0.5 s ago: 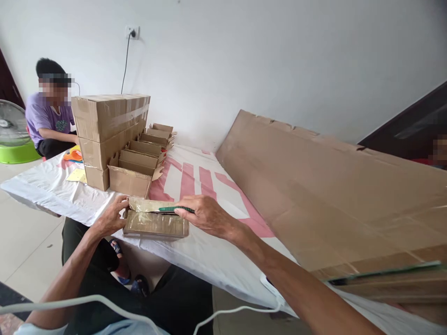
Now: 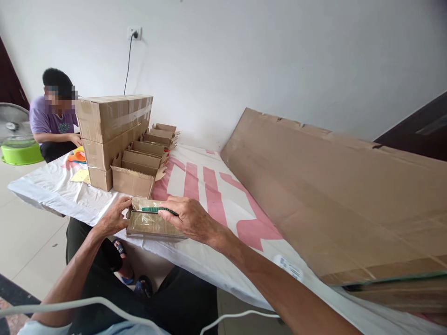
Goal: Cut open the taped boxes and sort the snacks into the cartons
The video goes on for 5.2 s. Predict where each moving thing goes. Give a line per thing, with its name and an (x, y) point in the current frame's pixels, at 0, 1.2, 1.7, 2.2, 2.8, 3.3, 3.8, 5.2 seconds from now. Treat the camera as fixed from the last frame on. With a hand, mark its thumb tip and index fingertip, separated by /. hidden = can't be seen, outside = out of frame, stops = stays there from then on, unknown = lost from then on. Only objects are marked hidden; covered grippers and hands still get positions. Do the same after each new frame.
small taped cardboard box: (155, 221) (160, 219) (158, 214) (157, 212) (158, 214) (158, 217) (158, 216) (156, 211)
green utility knife: (159, 210) (213, 216) (208, 229) (209, 240) stops
left hand: (130, 221)/(142, 208) (132, 217)/(142, 204) (135, 210)/(143, 190) (138, 205)/(137, 184) (141, 203)/(140, 191) (139, 204)/(140, 192) (139, 189)/(137, 185) (156, 180)/(157, 185)
right hand: (159, 210)/(157, 215) (215, 215)/(216, 222) (212, 235)/(208, 230) (183, 213)/(183, 205) (184, 209)/(180, 213) (157, 187)/(154, 189) (156, 186)/(156, 191) (174, 182)/(173, 187)

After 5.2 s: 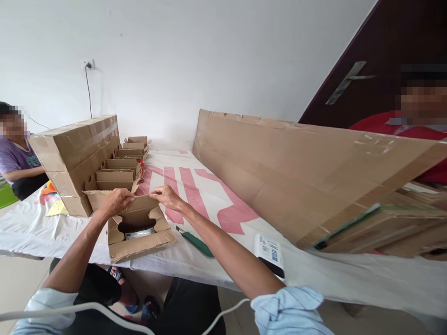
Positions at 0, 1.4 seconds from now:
left hand: (132, 199)/(135, 203) (124, 229)/(122, 238)
right hand: (149, 196)/(150, 201) (140, 226)/(140, 231)

